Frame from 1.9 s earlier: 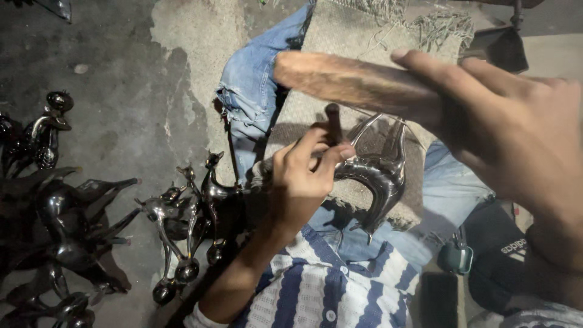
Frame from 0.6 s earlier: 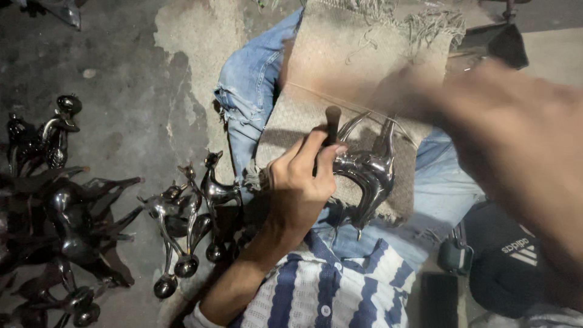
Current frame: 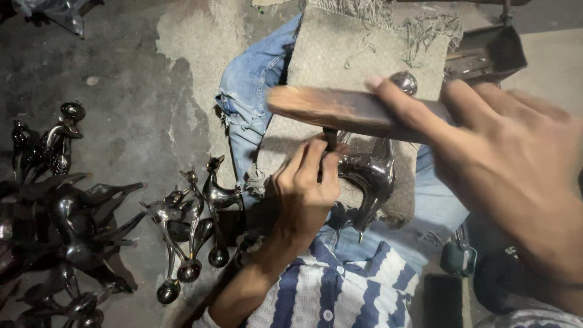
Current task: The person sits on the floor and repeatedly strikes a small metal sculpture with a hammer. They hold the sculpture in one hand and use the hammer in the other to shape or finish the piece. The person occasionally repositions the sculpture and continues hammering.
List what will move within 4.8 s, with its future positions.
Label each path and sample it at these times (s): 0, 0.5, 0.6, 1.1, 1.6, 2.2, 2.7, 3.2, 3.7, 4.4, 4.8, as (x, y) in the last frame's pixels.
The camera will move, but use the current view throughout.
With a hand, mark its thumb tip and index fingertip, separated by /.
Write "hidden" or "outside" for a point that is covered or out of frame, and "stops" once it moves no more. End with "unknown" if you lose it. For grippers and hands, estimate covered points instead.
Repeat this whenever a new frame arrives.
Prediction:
wooden mallet stick: (378, 113) (351, 126) (371, 145) (395, 73) (401, 80) (441, 83) (450, 129) (501, 88) (421, 48) (344, 181) (483, 149)
small metal chisel: (330, 142) (325, 164) (322, 171) (340, 125) (351, 116) (370, 115) (382, 130) (317, 144) (319, 146) (308, 138) (302, 133)
shiny metal cat figurine on ball: (368, 171) (373, 174) (373, 178) (368, 177) (367, 176) (367, 176) (367, 177) (363, 173) (359, 175) (368, 159) (364, 169)
left hand: (333, 145)/(329, 143) (339, 149)/(329, 142) (338, 149)/(330, 144) (340, 141)/(337, 127) (339, 134)/(349, 118) (356, 143)/(365, 115) (363, 151)/(383, 124) (327, 144)/(324, 140) (324, 150)/(321, 146) (321, 178)/(317, 187) (316, 146)/(314, 133)
right hand: (438, 124)/(390, 80) (413, 123)/(354, 83) (431, 136)/(367, 101) (446, 108)/(421, 49) (455, 103)/(415, 53) (451, 141)/(465, 68) (450, 163)/(481, 110) (443, 155)/(477, 112) (428, 115)/(447, 52) (425, 170)/(357, 147) (476, 177)/(501, 134)

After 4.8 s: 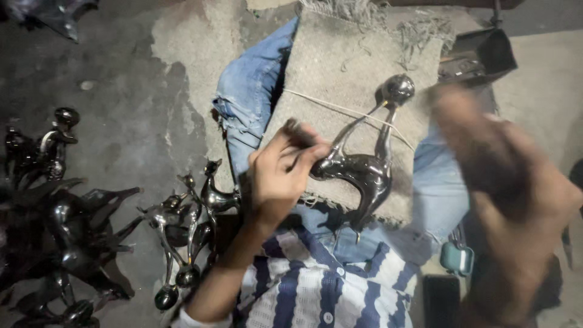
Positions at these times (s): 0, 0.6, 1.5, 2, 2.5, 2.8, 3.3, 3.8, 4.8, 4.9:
wooden mallet stick: (478, 150) (482, 133) (415, 92) (462, 69) (451, 78) (393, 99) (399, 72) (454, 50) (446, 142) (492, 135)
small metal chisel: (303, 137) (382, 129) (370, 118) (336, 105) (332, 132) (338, 135) (340, 126) (358, 129) (384, 132) (382, 135)
left hand: (317, 149)/(316, 137) (365, 147)/(388, 116) (357, 133)/(376, 105) (345, 126)/(348, 101) (329, 144)/(327, 132) (335, 148)/(332, 136) (334, 143)/(339, 131) (340, 145)/(357, 126) (356, 146)/(379, 125) (356, 150)/(377, 130)
right hand: (472, 177)/(495, 136) (446, 158)/(470, 139) (442, 142)/(436, 87) (440, 126)/(468, 65) (449, 127)/(467, 79) (450, 120)/(426, 74) (425, 103)/(412, 59) (444, 108)/(485, 36) (454, 187)/(460, 126) (462, 173)/(505, 116)

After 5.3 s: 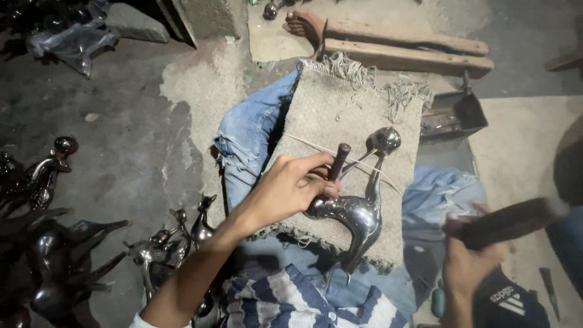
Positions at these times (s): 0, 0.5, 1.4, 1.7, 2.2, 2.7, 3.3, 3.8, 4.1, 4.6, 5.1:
wooden mallet stick: (506, 224) (470, 175) (477, 128) (447, 150) (386, 169) (344, 211) (358, 237) (480, 162) (474, 179) (436, 178) (428, 197)
small metal chisel: (337, 166) (351, 169) (357, 170) (351, 174) (327, 194) hidden hidden (285, 145) (363, 157) (373, 172) (373, 174)
shiny metal cat figurine on ball: (357, 215) (355, 212) (358, 211) (358, 212) (356, 221) (356, 232) (343, 214) (359, 217) (348, 194) (346, 199) (348, 205)
left hand: (328, 182)/(339, 165) (331, 184)/(349, 163) (334, 184)/(351, 165) (326, 190)/(349, 170) (317, 203)/(321, 199) (304, 227)/(311, 220) (309, 232)/(304, 224) (305, 163)/(302, 150) (352, 173)/(376, 150) (353, 180)/(379, 169) (352, 182)/(378, 173)
right hand: (450, 218)/(465, 211) (435, 194)/(451, 179) (451, 171)/(476, 120) (449, 190)/(449, 135) (432, 194)/(407, 155) (395, 199)/(349, 186) (360, 220)/(295, 222) (479, 200)/(491, 164) (442, 202)/(461, 185) (417, 203)/(433, 188) (413, 225)/(422, 184)

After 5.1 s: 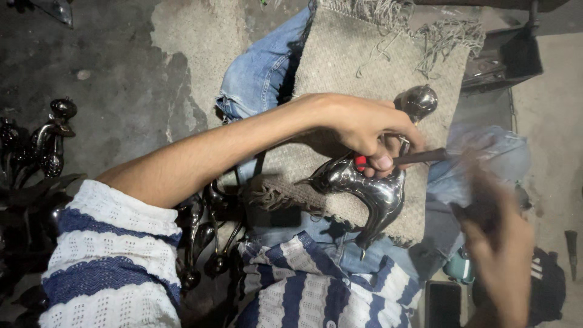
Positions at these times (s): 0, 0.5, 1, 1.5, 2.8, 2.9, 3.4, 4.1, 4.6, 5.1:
wooden mallet stick: (481, 187) (490, 189) (508, 148) (523, 101) (547, 142) (524, 170) hidden hidden hidden hidden
small metal chisel: (413, 159) (411, 174) (401, 161) (391, 153) (336, 158) (307, 173) (333, 233) (350, 232) (363, 246) (360, 255)
shiny metal cat figurine on ball: (375, 187) (374, 199) (377, 198) (379, 197) (374, 190) (374, 190) (374, 190) (367, 196) (378, 198) (376, 199)
left hand: (386, 168)/(419, 156) (381, 181)/(417, 166) (380, 178)/(403, 147) (372, 173)/(392, 144) (350, 183)/(349, 160) (327, 193)/(326, 173) (315, 236)/(319, 231) (270, 232)/(263, 226) (287, 239)/(279, 231) (290, 238)/(281, 234)
right hand: (456, 217)/(476, 170) (465, 232)/(521, 183) (484, 187)/(511, 137) (473, 150)/(506, 91) (485, 187)/(540, 166) (480, 200)/(533, 185) (352, 239)/(354, 230) (333, 224)/(335, 228) (331, 233)/(335, 229) (325, 238)/(326, 236)

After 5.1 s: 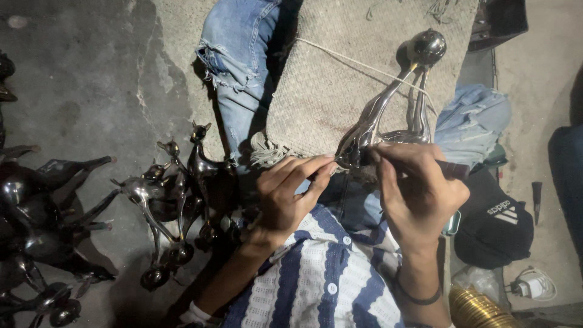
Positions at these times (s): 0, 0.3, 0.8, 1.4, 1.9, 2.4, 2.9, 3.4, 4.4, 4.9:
small metal chisel: (428, 165) (423, 169) (428, 178) (424, 190) (412, 201) (414, 207) (544, 138) (486, 144) (496, 148) (489, 149)
shiny metal cat figurine on ball: (392, 141) (391, 140) (393, 143) (395, 146) (395, 148) (402, 147) (407, 148) (368, 139) (94, 40) (203, 95)
left hand: (331, 165)/(326, 158) (329, 167)/(324, 157) (331, 167)/(327, 158) (332, 167)/(327, 156) (330, 166)/(325, 155) (332, 169)/(330, 157) (428, 239)/(409, 191) (374, 171)/(378, 146) (69, 31)/(69, 31) (171, 131)/(154, 116)
right hand: (382, 155)/(385, 151) (377, 157)/(381, 150) (378, 162)/(384, 158) (376, 172)/(382, 167) (366, 177)/(374, 173) (363, 184)/(376, 175) (554, 131)/(569, 134) (482, 126)/(492, 126) (485, 125)/(493, 123) (479, 124)/(485, 121)

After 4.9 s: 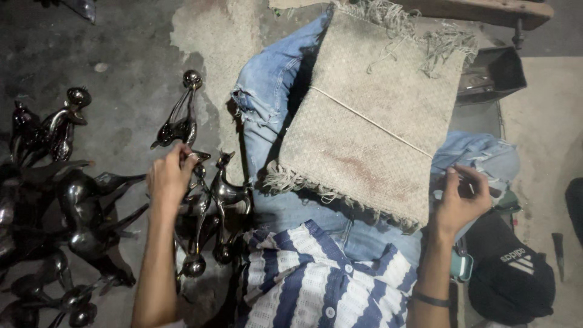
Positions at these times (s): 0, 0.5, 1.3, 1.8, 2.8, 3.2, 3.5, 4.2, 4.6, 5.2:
small metal chisel: (463, 187) (467, 187) (468, 186) (463, 182) (484, 188) (421, 208) (455, 219) (407, 257) (409, 257) (481, 214)
shiny metal cat figurine on ball: (228, 191) (235, 194) (239, 146) (377, 157) (371, 153) (379, 166) (374, 156) (415, 172) (416, 175) (446, 119)
left hand: (194, 155)/(183, 142) (230, 155)/(228, 142) (202, 138)/(226, 131) (397, 229)/(423, 229) (391, 215)/(394, 196) (392, 253)/(403, 227) (453, 235)/(466, 197) (371, 106)/(415, 91) (398, 103)/(424, 127) (457, 40)/(407, 91)
right hand: (452, 165)/(457, 162) (452, 166)/(457, 165) (449, 167)/(453, 166) (450, 168)/(456, 166) (454, 179)/(446, 188) (396, 224)/(391, 196) (406, 203)/(417, 202) (444, 227)/(478, 221) (479, 250)/(472, 215) (518, 155)/(495, 119)

